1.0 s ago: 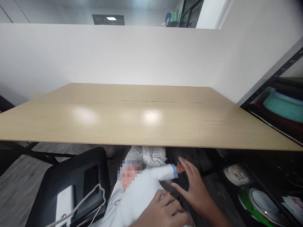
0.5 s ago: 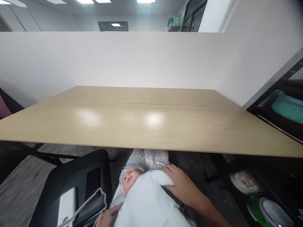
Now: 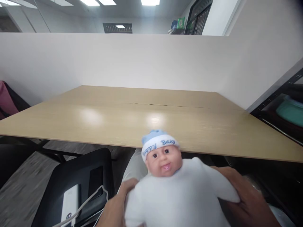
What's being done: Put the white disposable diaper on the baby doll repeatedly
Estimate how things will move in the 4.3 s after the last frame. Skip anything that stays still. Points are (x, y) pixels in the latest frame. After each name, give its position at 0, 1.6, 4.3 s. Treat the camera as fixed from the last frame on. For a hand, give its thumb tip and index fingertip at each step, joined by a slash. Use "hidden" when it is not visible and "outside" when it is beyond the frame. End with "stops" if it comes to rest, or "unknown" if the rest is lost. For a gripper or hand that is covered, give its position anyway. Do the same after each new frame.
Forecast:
baby doll in white outfit: (178, 218) (158, 108) (158, 102)
left hand: (141, 203)/(142, 180) (140, 106)/(137, 103) (143, 158)/(147, 150)
right hand: (216, 189)/(206, 167) (171, 107)/(173, 103) (154, 154)/(153, 137)

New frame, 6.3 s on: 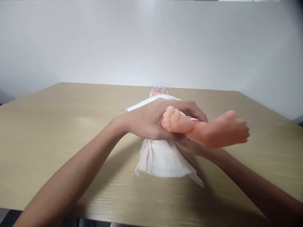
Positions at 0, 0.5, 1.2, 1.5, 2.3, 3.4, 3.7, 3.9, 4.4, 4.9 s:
baby doll in white outfit: (160, 108) (163, 117) (160, 117) stops
white disposable diaper: (168, 168) (167, 153) (165, 154) (163, 151) (160, 121) (158, 129) (157, 130) (157, 130) (158, 130) (158, 127)
left hand: (184, 139)/(205, 129) (152, 170)/(163, 152) (138, 163)/(156, 157) (151, 169)/(156, 158) (157, 104)/(147, 112) (181, 124)/(177, 117) (182, 127)/(176, 117) (179, 126)/(180, 110) (180, 126)/(178, 101) (146, 108)/(146, 106)

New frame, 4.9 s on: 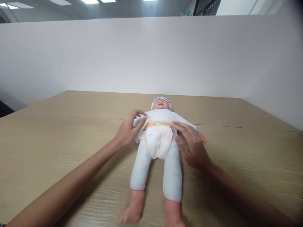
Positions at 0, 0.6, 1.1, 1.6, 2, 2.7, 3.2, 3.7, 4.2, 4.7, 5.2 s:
left hand: (147, 120)/(147, 118) (135, 130)/(125, 135) (149, 115)/(147, 123) (150, 120)/(147, 124) (152, 156)/(152, 157) (158, 157)/(148, 160) (156, 156)/(148, 154) (155, 155)/(146, 144) (155, 154)/(147, 145) (155, 154)/(146, 147) (156, 155)/(146, 149)
right hand: (176, 137)/(171, 125) (145, 129)/(143, 123) (146, 123)/(144, 117) (153, 119)/(148, 114) (161, 164)/(156, 165) (165, 160)/(166, 161) (164, 158)/(170, 154) (171, 154)/(175, 153) (167, 154)/(171, 159) (168, 156)/(171, 160) (169, 157)/(172, 161)

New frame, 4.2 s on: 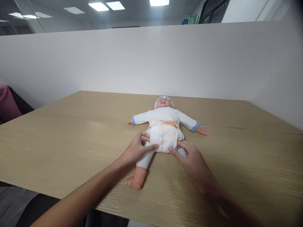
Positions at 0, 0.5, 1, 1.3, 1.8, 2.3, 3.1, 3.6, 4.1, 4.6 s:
baby doll in white outfit: (164, 124) (164, 124) (164, 124) (164, 124) (164, 124) (164, 124) (164, 127) (195, 181) outside hidden
white disposable diaper: (164, 136) (164, 137) (163, 137) (164, 138) (164, 138) (163, 138) (164, 138) (218, 205) outside outside
left hand: (159, 146)/(152, 139) (160, 146)/(152, 140) (160, 146)/(151, 142) (159, 146)/(152, 147) (160, 147)/(159, 147) (159, 142)/(161, 138) (148, 123)/(144, 116) (153, 180)/(142, 166) outside unknown
right hand: (170, 147)/(173, 152) (171, 148)/(173, 153) (171, 149)/(174, 153) (171, 149)/(173, 154) (171, 149)/(173, 154) (172, 147)/(176, 148) (179, 125)/(180, 119) (202, 148)/(191, 133) outside outside

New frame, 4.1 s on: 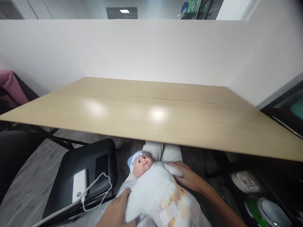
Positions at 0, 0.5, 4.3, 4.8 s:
baby doll in white outfit: (159, 199) (162, 201) (155, 191) (156, 194)
white disposable diaper: (173, 209) (179, 212) (175, 166) (175, 166)
left hand: (132, 219)/(133, 197) (183, 211)/(185, 195) (195, 218)/(195, 215) unknown
right hand: (173, 175)/(165, 164) (180, 183)/(176, 185) (185, 168)/(185, 156) (166, 170)/(160, 166)

